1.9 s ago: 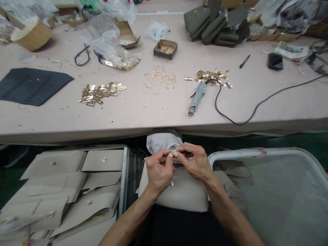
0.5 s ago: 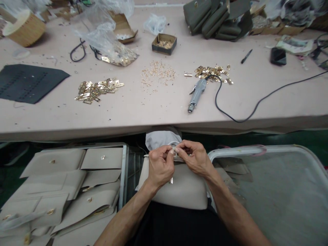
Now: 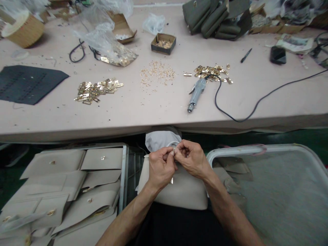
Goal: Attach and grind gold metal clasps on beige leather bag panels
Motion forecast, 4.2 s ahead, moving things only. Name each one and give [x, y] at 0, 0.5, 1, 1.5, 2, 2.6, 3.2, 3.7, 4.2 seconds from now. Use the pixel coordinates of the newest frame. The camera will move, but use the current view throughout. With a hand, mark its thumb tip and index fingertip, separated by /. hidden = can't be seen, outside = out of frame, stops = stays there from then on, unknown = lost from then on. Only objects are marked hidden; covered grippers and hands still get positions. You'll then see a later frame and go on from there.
right hand: [175, 151]/[177, 154] [179, 150]/[176, 154] [177, 149]/[175, 151] [178, 150]/[175, 149] [179, 150]/[177, 149] [179, 151]/[177, 151] [177, 151]/[176, 150] [176, 149]/[176, 147] [175, 149]/[176, 147]

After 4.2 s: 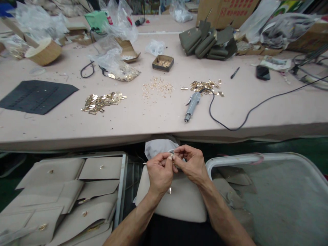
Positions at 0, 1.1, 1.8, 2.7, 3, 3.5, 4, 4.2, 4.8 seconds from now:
left hand: [173, 155]/[175, 156] [179, 160]/[179, 159] [181, 161]/[180, 158] [180, 160]/[179, 159] [179, 161]/[178, 158] [180, 160]/[178, 159] [181, 159]/[179, 157] [180, 159]/[179, 156] [178, 161]/[178, 156]

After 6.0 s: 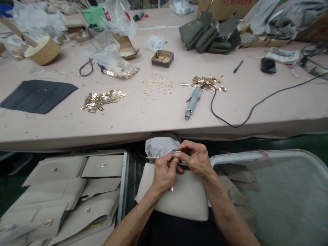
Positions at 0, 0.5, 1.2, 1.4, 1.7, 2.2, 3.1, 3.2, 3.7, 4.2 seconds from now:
gold clasp front plate: [177, 155] [173, 158] [172, 160] [171, 160] [172, 160] [172, 160] [173, 159] [172, 159] [174, 159] [175, 157]
left hand: [180, 158]/[182, 160] [178, 159]/[178, 168] [177, 160]/[178, 164] [176, 159]/[177, 165] [176, 159]/[177, 164] [177, 159]/[178, 165] [179, 159]/[180, 163] stops

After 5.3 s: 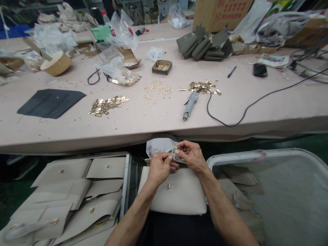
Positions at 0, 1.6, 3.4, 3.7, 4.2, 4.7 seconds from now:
beige leather bag: [172, 188] [172, 187] [137, 164] [137, 168] [151, 181] [162, 179]
gold clasp front plate: [175, 154] [174, 150] [148, 148] [147, 150] [148, 147] [158, 145]
gold rectangular clasp frame: hidden hidden hidden [116, 109] [143, 122] [160, 142]
left hand: [174, 156]/[178, 159] [175, 153]/[177, 161] [147, 146]/[152, 150] [145, 147]/[153, 151] [148, 146]/[155, 153] [161, 145]/[164, 145]
right hand: [176, 151]/[176, 149] [172, 150]/[174, 152] [109, 116]/[112, 113] [117, 114]/[115, 117] [141, 120]/[144, 118] [161, 137]/[161, 139]

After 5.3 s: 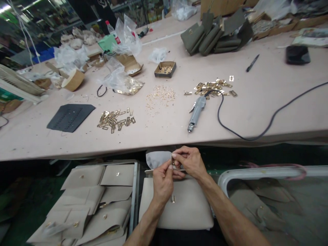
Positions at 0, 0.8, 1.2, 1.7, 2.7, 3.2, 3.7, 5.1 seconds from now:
beige leather bag: [176, 200] [178, 203] [173, 204] [166, 207] [162, 200] [160, 199] [158, 196] [157, 194]
gold rectangular clasp frame: [174, 161] [177, 164] [173, 166] [169, 166] [165, 164] [165, 164] [161, 165] [160, 163]
gray corded electric screwdriver: [197, 113] [197, 113] [197, 113] [197, 113] [196, 114] [198, 106] [175, 103] [173, 106]
left hand: [176, 164]/[177, 157] [180, 166]/[183, 161] [175, 169]/[179, 165] [171, 169]/[175, 163] [165, 166]/[171, 169] [165, 165]/[171, 171] [161, 166]/[168, 171] [160, 164]/[167, 169]
right hand: [172, 155]/[173, 156] [177, 158]/[176, 158] [176, 161]/[172, 160] [171, 162]/[168, 165] [189, 114]/[198, 109] [188, 98]/[192, 97] [166, 95]/[169, 98] [165, 94]/[168, 101]

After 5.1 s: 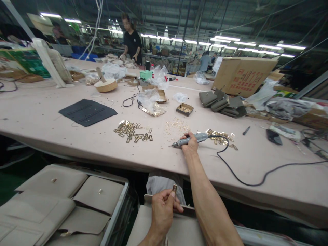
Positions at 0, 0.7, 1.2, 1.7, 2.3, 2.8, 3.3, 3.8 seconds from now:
beige leather bag: [167, 227] [171, 243] [171, 245] outside outside [169, 243] [167, 235] [166, 228]
gray corded electric screwdriver: [191, 140] [214, 169] [207, 172] [199, 173] [222, 174] [221, 170] [195, 145] [187, 141]
left hand: [177, 191]/[179, 199] [178, 187]/[181, 194] [179, 188]/[182, 196] [181, 191]/[182, 200] [179, 191]/[180, 193] [179, 191]/[179, 189] [176, 189]/[177, 192] [174, 187]/[175, 192]
right hand: [191, 129]/[190, 135] [201, 160]/[204, 165] [194, 164]/[196, 168] [183, 166]/[186, 174] [205, 167]/[206, 173] [211, 159]/[212, 163] [193, 137]/[197, 139] [185, 134]/[190, 138]

